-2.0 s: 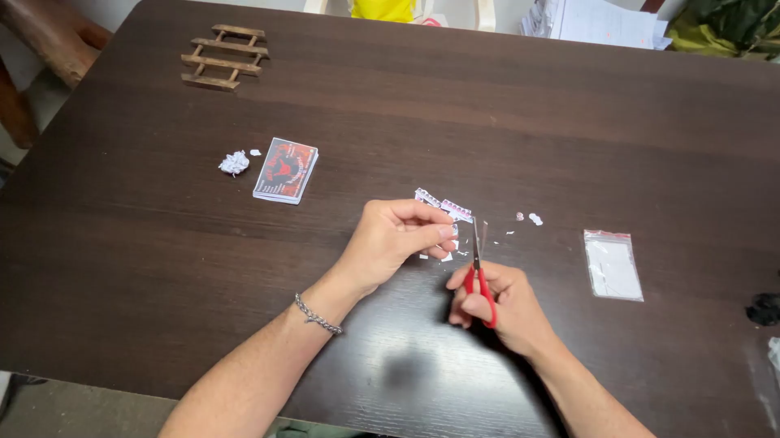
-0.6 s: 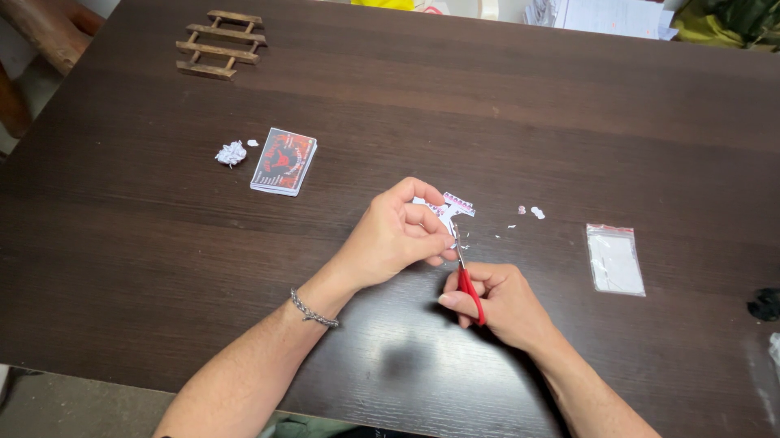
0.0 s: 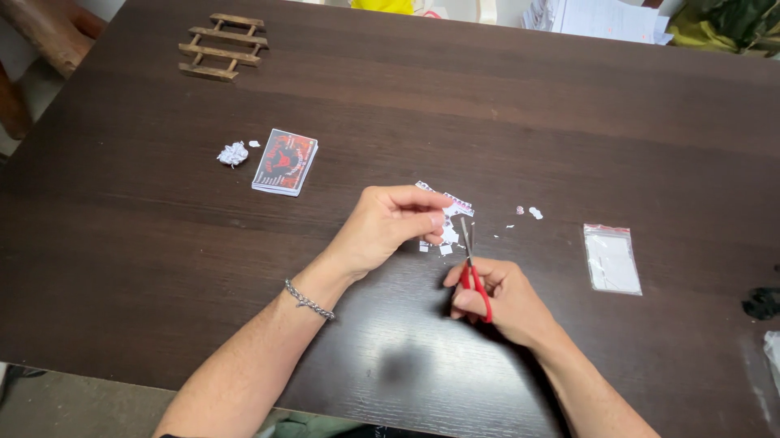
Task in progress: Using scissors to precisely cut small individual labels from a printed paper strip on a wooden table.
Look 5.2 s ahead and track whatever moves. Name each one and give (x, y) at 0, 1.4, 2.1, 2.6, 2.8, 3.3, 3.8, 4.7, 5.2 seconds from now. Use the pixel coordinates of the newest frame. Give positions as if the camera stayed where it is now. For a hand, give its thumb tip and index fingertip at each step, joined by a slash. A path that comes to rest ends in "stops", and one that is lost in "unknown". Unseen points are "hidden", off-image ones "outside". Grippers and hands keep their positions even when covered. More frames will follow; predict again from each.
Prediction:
small printed paper label: (445, 225) (455, 241) (460, 242) (463, 238) (462, 237) (457, 232) stops
left hand: (438, 219)/(448, 201) (449, 241)/(450, 207) (451, 243)/(450, 210) (456, 241)/(453, 221) (456, 240)/(452, 222) (453, 234)/(450, 220) (452, 232)/(456, 212) (455, 237)/(457, 212) (451, 230)/(440, 201)
right hand: (450, 301)/(447, 284) (441, 296)/(444, 297) (441, 292)/(446, 295) (442, 285)/(447, 294) (443, 285)/(450, 295) (443, 288)/(449, 296) (440, 291)/(445, 291) (444, 286)/(451, 296) (443, 289)/(454, 298)

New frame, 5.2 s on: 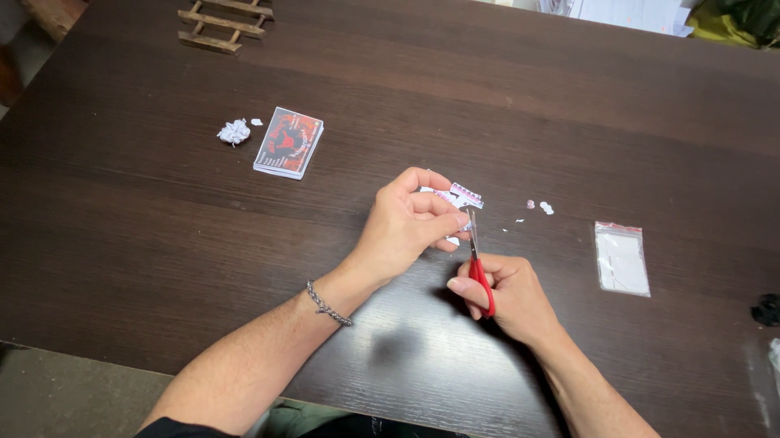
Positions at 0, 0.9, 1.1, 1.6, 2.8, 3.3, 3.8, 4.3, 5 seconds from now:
left hand: (462, 222)/(450, 191) (467, 224)/(470, 227) (466, 225)/(470, 227) (456, 212)/(462, 213) (464, 235)/(464, 205) (464, 235)/(464, 204) (462, 231)/(461, 199) (469, 236)/(466, 206) (459, 228)/(464, 203)
right hand: (448, 282)/(459, 292) (451, 276)/(462, 289) (451, 278)/(462, 291) (447, 286)/(457, 295) (451, 299)/(450, 284) (449, 294)/(451, 290) (446, 290)/(454, 295) (451, 286)/(456, 291) (460, 302)/(455, 285)

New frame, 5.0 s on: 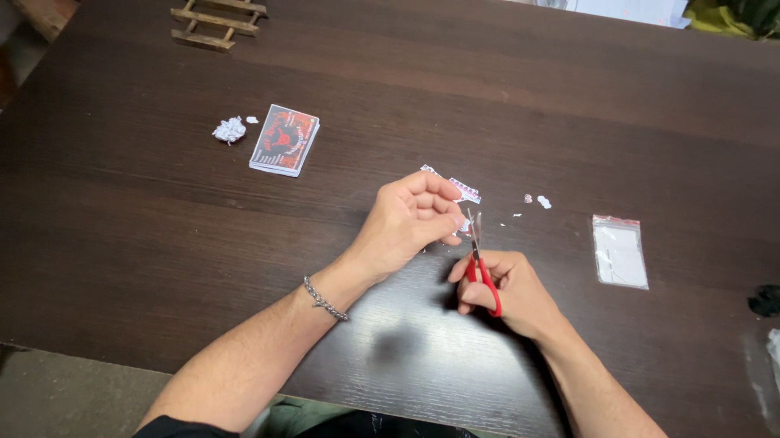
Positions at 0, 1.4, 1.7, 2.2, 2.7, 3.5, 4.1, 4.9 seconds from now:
red-handled scissors: (477, 262) (456, 329) (517, 267) (604, 212) (580, 214) (571, 212) (506, 234) (507, 239)
small printed paper label: (464, 225) (529, 220) (524, 197) stops
small printed paper label: hidden hidden hidden hidden hidden hidden (468, 235) (475, 219)
printed paper label strip: hidden (481, 264) (481, 264) (484, 267) (447, 275) (393, 287) stops
left hand: (456, 222)/(462, 197) (535, 212)/(537, 193) (514, 195)/(518, 166) (477, 274)/(513, 250) (431, 278)/(447, 276) (455, 233)/(488, 213) (456, 237)/(456, 206) (469, 224)/(474, 222)
right hand: (458, 296)/(453, 279) (439, 374)/(461, 357) (480, 297)/(483, 284) (585, 200)/(563, 211) (553, 208)/(540, 224) (543, 205)/(534, 217) (468, 249)/(485, 219) (465, 256)/(477, 232)

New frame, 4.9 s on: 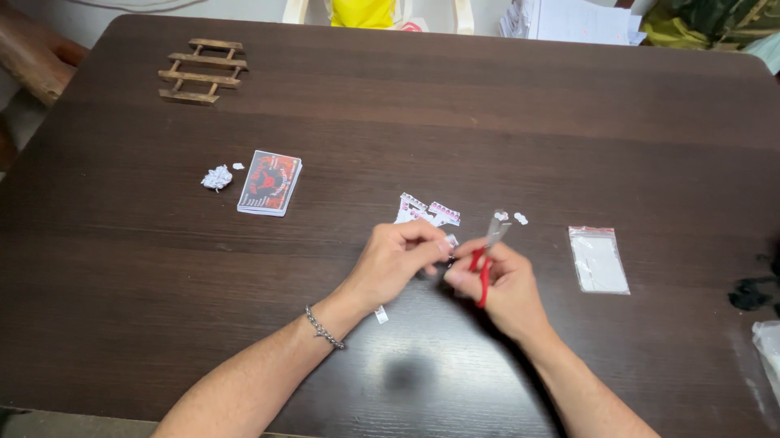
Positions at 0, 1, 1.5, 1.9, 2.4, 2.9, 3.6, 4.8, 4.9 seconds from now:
red-handled scissors: (485, 258) (461, 272) (458, 275) (458, 276) (457, 278) stops
right hand: (447, 278)/(457, 253) (433, 292)/(435, 285) (429, 293)/(436, 298) (429, 293)/(438, 300) (430, 296)/(441, 304) (430, 304)/(439, 309) stops

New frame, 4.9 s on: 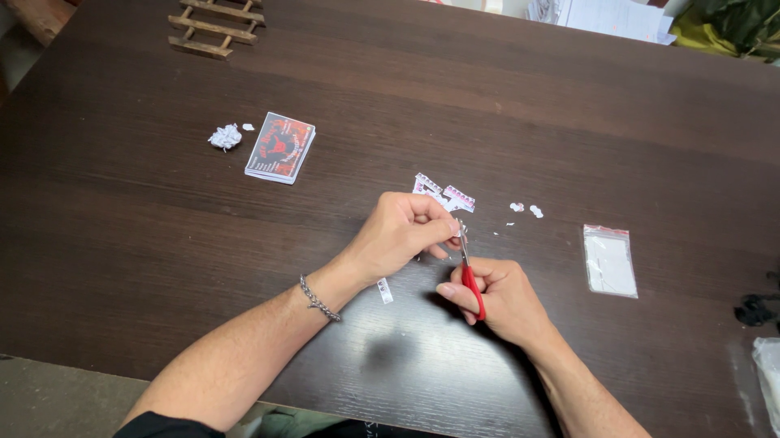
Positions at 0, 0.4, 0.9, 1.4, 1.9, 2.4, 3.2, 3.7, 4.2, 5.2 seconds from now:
right hand: (439, 287)/(452, 297) (442, 284)/(451, 293) (442, 280)/(450, 292) (443, 280)/(453, 294) (441, 282)/(453, 296) (443, 279)/(455, 294) (441, 282)/(452, 293) (442, 282)/(453, 296) (441, 283)/(454, 297) (453, 299)/(461, 303)

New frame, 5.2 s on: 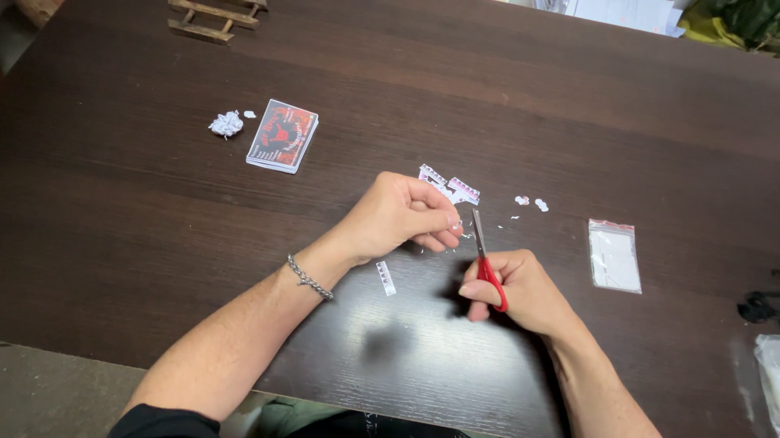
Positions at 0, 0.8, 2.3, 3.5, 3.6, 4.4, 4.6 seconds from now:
small printed paper label: (456, 224) (464, 221) (463, 229) (471, 234) (472, 233) (466, 221) (469, 228)
left hand: (452, 220)/(459, 218) (457, 221)/(458, 187) (462, 225)/(458, 194) (463, 231)/(457, 196) (465, 231)/(458, 196) (461, 216)/(474, 209) (461, 223)/(467, 201)
right hand: (457, 292)/(465, 296) (458, 302)/(455, 281) (445, 285)/(456, 290) (450, 282)/(460, 293) (447, 282)/(457, 291) (461, 278)/(465, 279) (456, 294)/(454, 279)

